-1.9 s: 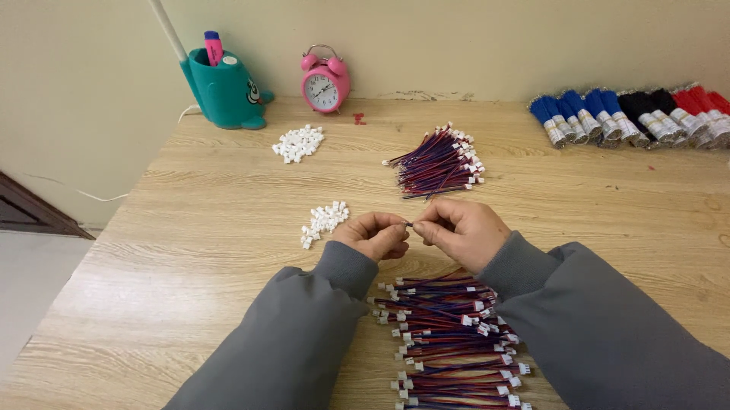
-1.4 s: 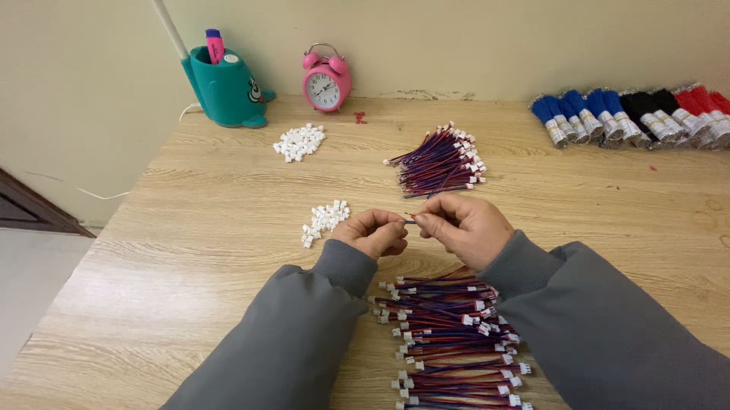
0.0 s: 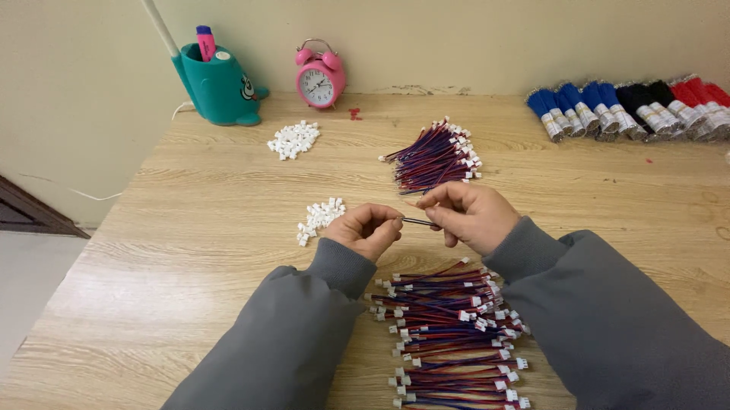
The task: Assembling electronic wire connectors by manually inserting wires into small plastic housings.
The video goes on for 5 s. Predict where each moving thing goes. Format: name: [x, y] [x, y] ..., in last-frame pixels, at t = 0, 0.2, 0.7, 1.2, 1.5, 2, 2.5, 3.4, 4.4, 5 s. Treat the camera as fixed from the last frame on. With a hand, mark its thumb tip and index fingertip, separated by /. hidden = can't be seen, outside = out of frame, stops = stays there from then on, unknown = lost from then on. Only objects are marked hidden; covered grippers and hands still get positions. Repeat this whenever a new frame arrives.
right hand: [430, 214]/[423, 203] [426, 217]/[419, 220] [428, 214]/[428, 217] [420, 224]/[418, 224] stops

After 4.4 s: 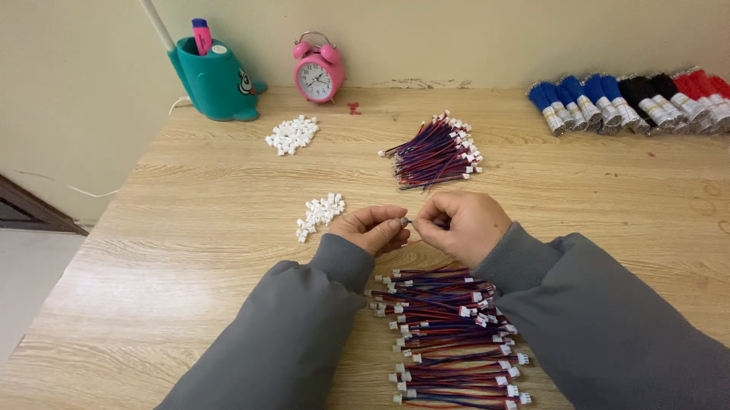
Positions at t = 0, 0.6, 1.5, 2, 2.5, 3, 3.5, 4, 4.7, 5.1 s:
red and blue wire lead: [417, 223] [417, 223] [413, 215] [413, 214] [413, 216] [410, 217] [425, 267] stops
small white connector housing: [403, 221] [404, 221] [396, 217] [396, 216] [398, 218] [399, 217] [384, 264] [384, 264] hidden hidden
red and blue wire lead: hidden hidden hidden hidden hidden hidden hidden [437, 186] [402, 212] [407, 214]
left hand: [398, 222]/[402, 212] [401, 222]/[404, 213] [392, 216]/[396, 209] [390, 216]/[396, 208] [393, 217]/[398, 210] [394, 219]/[399, 210] [397, 225]/[397, 225] [400, 225]/[403, 228] [403, 219]/[398, 202] [398, 218]/[400, 217]
right hand: [416, 224]/[421, 225] [415, 222]/[416, 223] [412, 219]/[422, 223] [416, 218]/[423, 222] [414, 217]/[422, 223] [407, 219]/[414, 222] [481, 183]/[478, 175] [464, 189]/[465, 184] [419, 215]/[416, 192] [432, 209]/[426, 186]

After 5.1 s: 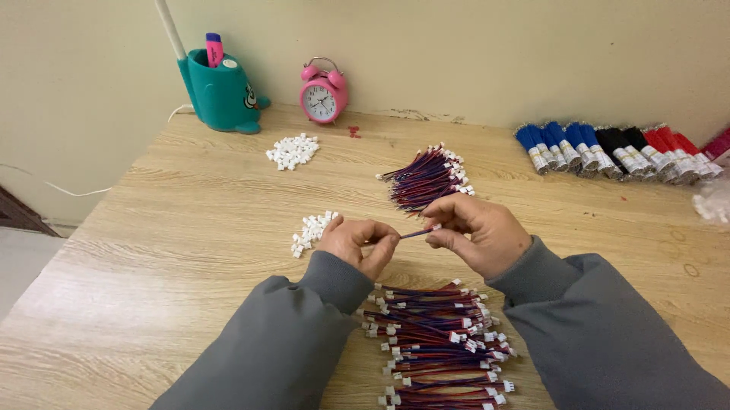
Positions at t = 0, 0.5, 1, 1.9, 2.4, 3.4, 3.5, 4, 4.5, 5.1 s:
red and blue wire lead: [405, 236] [387, 251] [421, 225] [408, 245] [408, 238] [405, 240] [408, 234] [407, 239] [406, 242] [402, 245]
left hand: [396, 239]/[397, 238] [398, 245]/[403, 248] [377, 236]/[378, 237] [397, 242]/[396, 244] [391, 237]/[393, 235] [367, 223]/[371, 214] [323, 205]/[324, 194] [340, 227]/[337, 224] [340, 234]/[340, 219] [384, 243]/[386, 230]
right hand: [430, 233]/[425, 210] [410, 246]/[406, 222] [460, 217]/[459, 190] [407, 242]/[404, 244] [410, 240]/[405, 240] [406, 239]/[404, 241] [413, 231]/[413, 235] [412, 237]/[412, 244] [410, 239]/[410, 244] [406, 244]/[405, 246]

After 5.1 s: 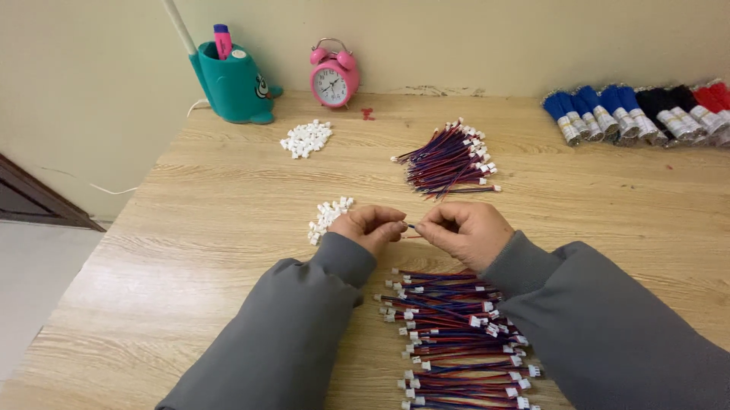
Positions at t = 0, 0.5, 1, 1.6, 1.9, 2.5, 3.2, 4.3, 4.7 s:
left hand: [401, 227]/[403, 214] [404, 225]/[405, 216] [403, 227]/[405, 212] [400, 226]/[404, 216] [400, 226]/[404, 217] [402, 227]/[407, 218] [410, 230]/[415, 224] [397, 223]/[403, 215] [398, 223]/[403, 215]

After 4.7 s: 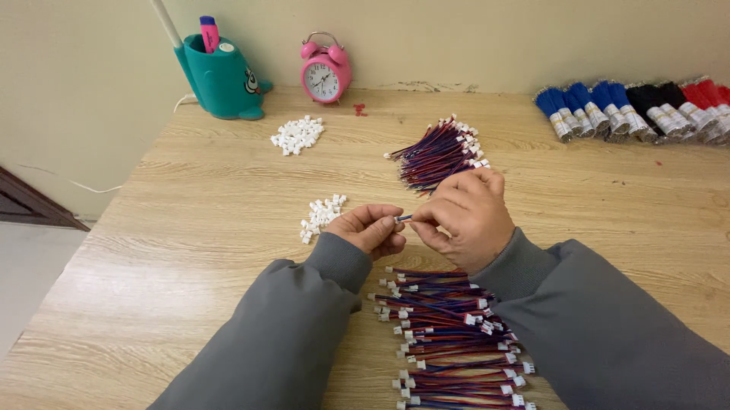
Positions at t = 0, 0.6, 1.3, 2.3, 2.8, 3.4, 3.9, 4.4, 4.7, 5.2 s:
red and blue wire lead: [412, 218] [412, 221] [442, 230] [440, 257] stops
small white connector housing: [397, 220] [398, 222] hidden [400, 260] stops
red and blue wire lead: [458, 187] [458, 187] [458, 187] [448, 174] [397, 219] [414, 215] [426, 215] [421, 217] stops
left hand: [392, 221]/[397, 212] [394, 221]/[399, 215] [398, 226]/[402, 220] [388, 218]/[392, 207] [411, 220]/[397, 183] [400, 220]/[403, 218] [394, 229]/[398, 231] [393, 213]/[398, 212] stops
right hand: [414, 213]/[418, 219] [412, 215]/[416, 223] [464, 179]/[459, 176] [484, 175]/[485, 165] [436, 207]/[429, 190] [452, 203]/[443, 179] [436, 208]/[434, 185] [426, 213]/[426, 218] [424, 217]/[424, 222] [428, 212]/[427, 224]

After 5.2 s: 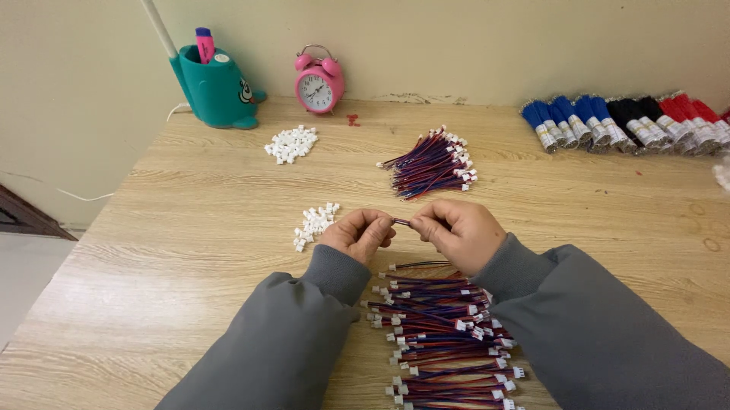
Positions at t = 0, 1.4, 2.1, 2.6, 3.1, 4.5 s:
right hand: [419, 220]/[418, 231] [419, 218]/[414, 226] [419, 221]/[414, 229] [424, 218]/[406, 213] [413, 225]/[409, 230] [411, 225]/[407, 230]

